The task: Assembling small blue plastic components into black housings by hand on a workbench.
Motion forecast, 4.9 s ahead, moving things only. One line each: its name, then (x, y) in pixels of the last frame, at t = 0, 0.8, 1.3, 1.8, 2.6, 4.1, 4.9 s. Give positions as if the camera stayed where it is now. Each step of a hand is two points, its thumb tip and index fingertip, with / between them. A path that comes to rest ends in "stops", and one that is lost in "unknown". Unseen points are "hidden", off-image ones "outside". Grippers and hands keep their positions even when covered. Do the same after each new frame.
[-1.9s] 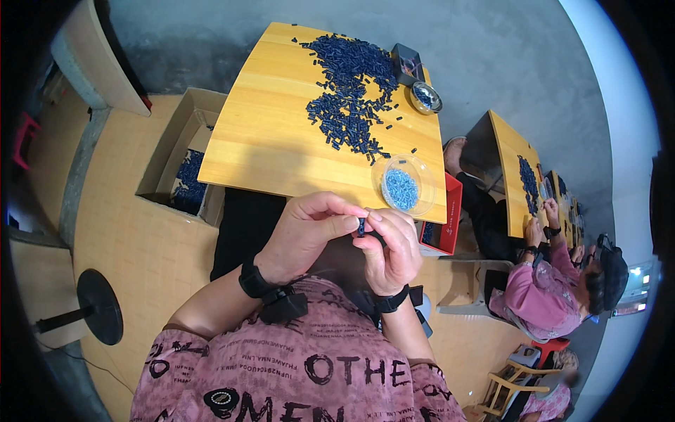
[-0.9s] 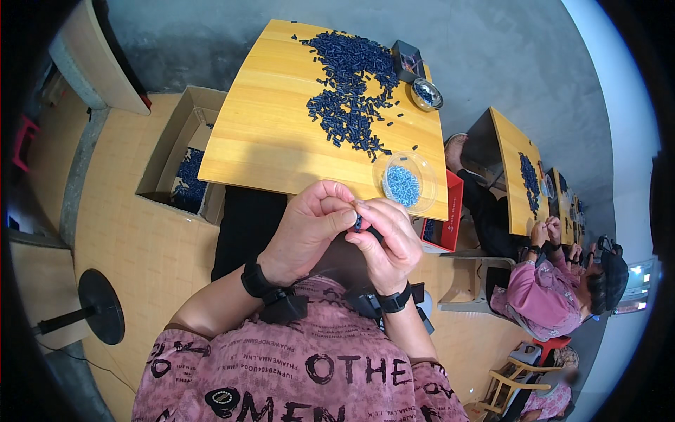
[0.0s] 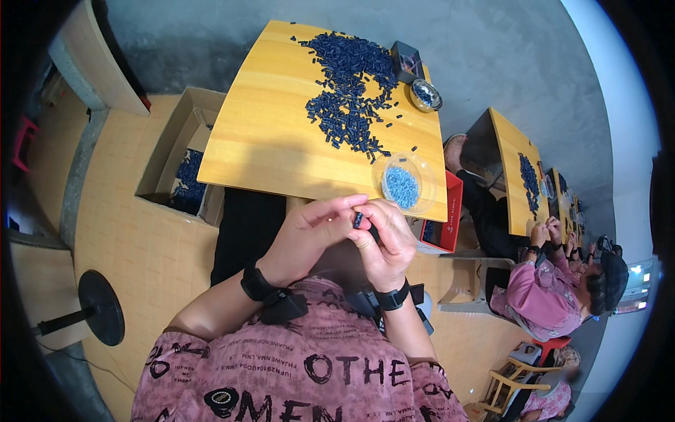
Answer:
small dark plastic housing assembly: (358, 219) (362, 226) (348, 215) (330, 195) hidden hidden hidden
left hand: (354, 225)/(361, 194) (362, 242)/(369, 207) (348, 225)/(352, 193) (331, 205)/(335, 173) (326, 191)/(333, 164) (250, 161)/(251, 154) (288, 153)/(296, 140)
right hand: (348, 229)/(361, 208) (359, 228)/(365, 211) (352, 218)/(351, 201) (343, 202)/(337, 186) (329, 190)/(330, 187) (346, 185)/(349, 171) (333, 174)/(353, 148)

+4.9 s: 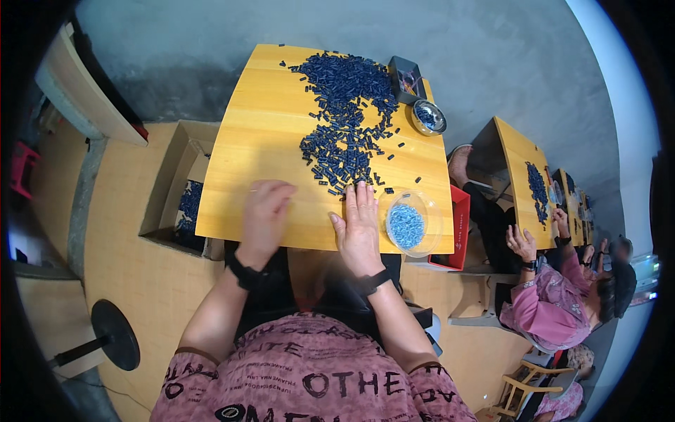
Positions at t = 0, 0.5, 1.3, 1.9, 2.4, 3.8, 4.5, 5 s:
small dark plastic housing: hidden hidden (335, 235) (339, 237) (356, 250) (350, 252) stops
tiny light blue component: hidden hidden hidden hidden (390, 239) (359, 255) hidden hidden
left hand: (285, 201)/(292, 188) (324, 199)/(325, 194) (330, 238)/(338, 230) (333, 241)/(342, 233) (351, 256)/(358, 245) (338, 250)/(348, 244) (338, 251)/(344, 248) (338, 252)/(342, 251)
right hand: (334, 216)/(352, 188) (420, 233)/(422, 224) (411, 219)/(411, 218) (408, 218)/(408, 212) (394, 243)/(391, 232) (364, 261)/(364, 250) (357, 262)/(361, 253) (354, 262)/(357, 252)

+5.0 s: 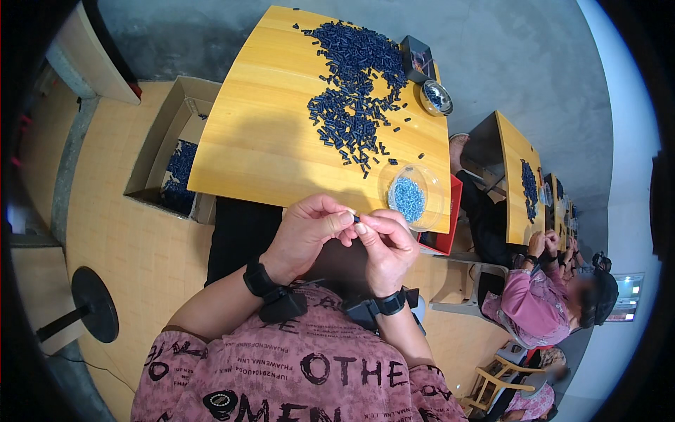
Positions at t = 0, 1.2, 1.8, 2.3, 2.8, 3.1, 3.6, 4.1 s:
small dark plastic housing: (356, 218) (336, 207) (316, 194) (315, 190) (335, 202) (336, 207) stops
small dark plastic housing half: hidden hidden (348, 167) (338, 189) (338, 215) stops
left hand: (344, 214)/(348, 214) (328, 203)/(331, 204) (307, 185)/(313, 182) (307, 182)/(314, 179) (323, 197)/(327, 190) (326, 203)/(329, 194) (330, 209)/(331, 201) (326, 205)/(333, 199)
right hand: (360, 227)/(364, 216) (342, 210)/(340, 204) (353, 170)/(353, 164) (341, 196)/(345, 193) (341, 225)/(357, 220) (340, 227)/(355, 227) (340, 228)/(352, 233) (331, 224)/(348, 226)

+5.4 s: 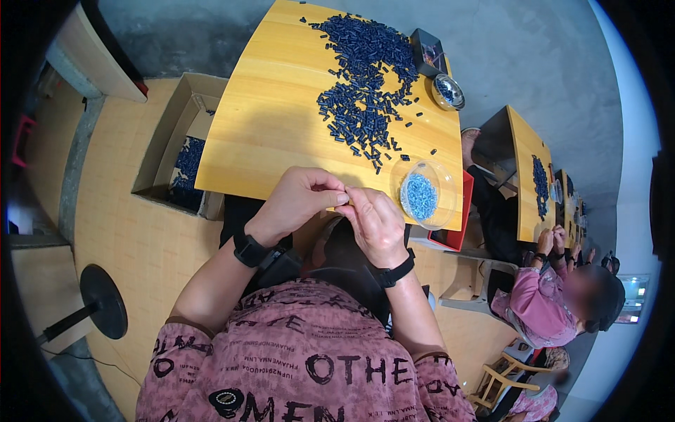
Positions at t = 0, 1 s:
left hand: (343, 195)/(345, 194) (334, 189)/(335, 185)
right hand: (344, 207)/(351, 187) (341, 188)/(342, 187)

